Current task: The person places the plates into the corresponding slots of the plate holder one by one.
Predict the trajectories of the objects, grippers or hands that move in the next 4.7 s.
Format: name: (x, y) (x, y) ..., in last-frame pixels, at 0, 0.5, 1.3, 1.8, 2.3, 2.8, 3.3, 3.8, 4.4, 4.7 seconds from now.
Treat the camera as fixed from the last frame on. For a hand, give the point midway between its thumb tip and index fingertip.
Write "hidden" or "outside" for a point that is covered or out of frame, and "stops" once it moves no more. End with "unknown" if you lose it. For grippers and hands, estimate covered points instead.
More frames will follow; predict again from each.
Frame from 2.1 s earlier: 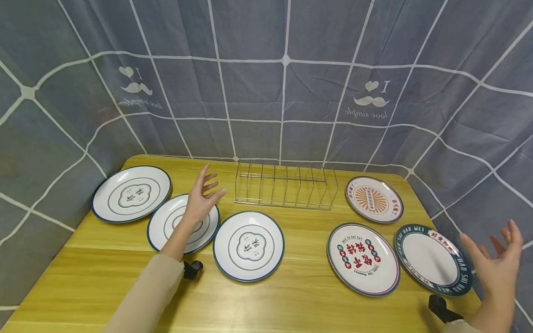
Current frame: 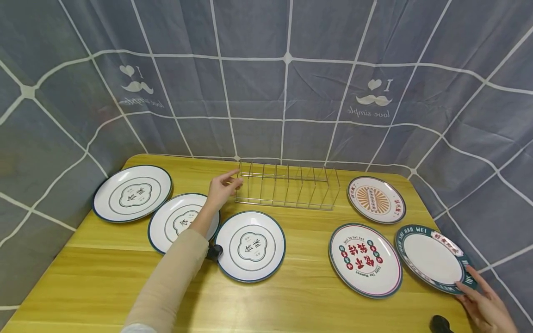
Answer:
plate with wide teal lettered rim: (435, 259) (438, 257) (430, 210) (368, 172) (306, 155) (275, 153) (262, 160) (258, 168) stops
right hand: (462, 271) (476, 272) (465, 224) (395, 176) (326, 151) (283, 146) (262, 153) (253, 163) (252, 165) (258, 163)

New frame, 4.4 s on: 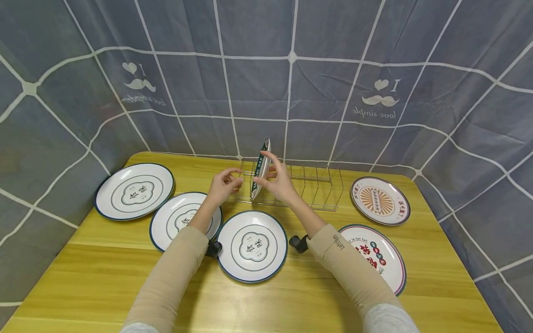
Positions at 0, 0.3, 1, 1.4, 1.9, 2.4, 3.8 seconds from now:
plate with large red characters: (373, 257) (373, 257) (373, 257) (373, 257) (373, 257) (369, 261) (378, 235)
right hand: (254, 165) (260, 162) (374, 181) (423, 222) (414, 243) (400, 254) (413, 238)

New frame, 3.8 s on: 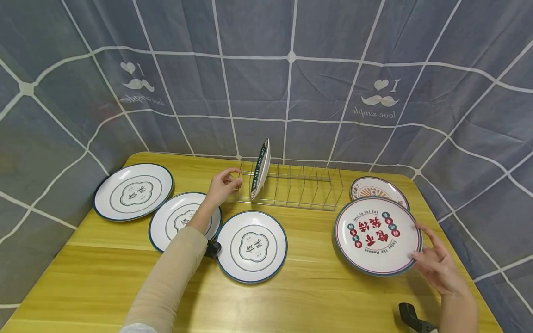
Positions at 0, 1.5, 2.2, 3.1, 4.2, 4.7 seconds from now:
plate with large red characters: (377, 236) (286, 159) (274, 168) stops
plate with orange sunburst: (378, 190) (378, 190) (378, 190) (378, 190) (378, 190) (379, 201)
right hand: (413, 239) (290, 161) (270, 172) (285, 168) (418, 206) (398, 213)

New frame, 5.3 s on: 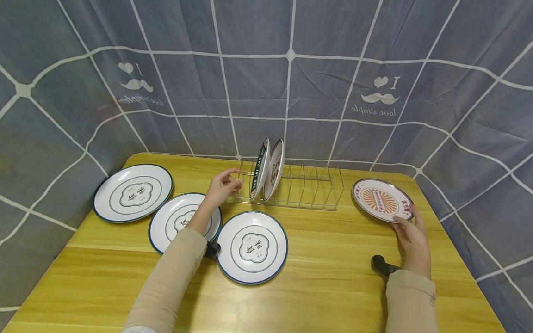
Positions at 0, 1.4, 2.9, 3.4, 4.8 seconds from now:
plate with orange sunburst: (383, 201) (359, 153) (288, 168) stops
right hand: (400, 211) (378, 161) (284, 173) (284, 174) (274, 236)

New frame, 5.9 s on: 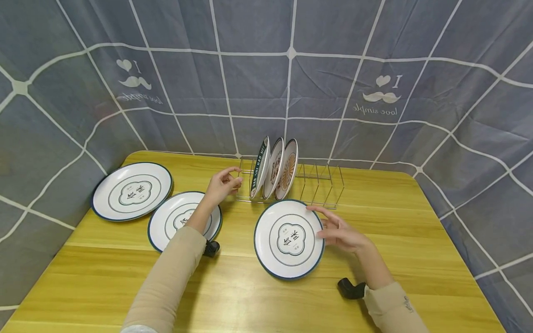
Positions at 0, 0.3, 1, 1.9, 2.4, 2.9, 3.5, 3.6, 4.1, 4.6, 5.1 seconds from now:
white blue-rimmed plate with flower outline: (290, 240) (314, 227) (335, 173) (308, 163) (302, 168) stops
left hand: (239, 175) (239, 174) (238, 174) (239, 175) (239, 174) (239, 174) (234, 176) (227, 177) (169, 201) (144, 225) (157, 228)
right hand: (310, 222) (337, 213) (358, 172) (312, 165) (302, 172) (300, 175) (303, 184) (296, 191) (243, 213) (219, 215) (208, 223)

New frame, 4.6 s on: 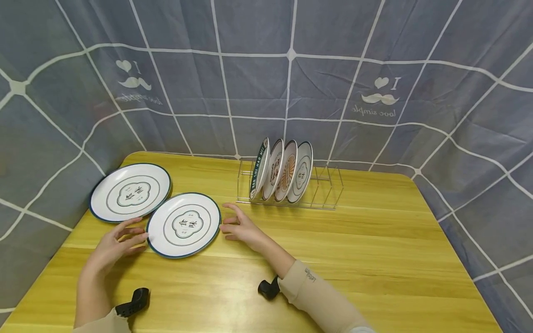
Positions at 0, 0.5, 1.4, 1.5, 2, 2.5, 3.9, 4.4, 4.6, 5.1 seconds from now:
white blue-rimmed plate with flower outline: (184, 225) (187, 224) (221, 192) (227, 190) (275, 170) (351, 144) (316, 167) (314, 173) stops
left hand: (143, 226) (156, 229) (189, 205) (195, 202) (220, 188) (233, 179) stops
right hand: (218, 216) (208, 225) (240, 193) (247, 191) (300, 174) (376, 155) (315, 174) (313, 179) (313, 179) (320, 177)

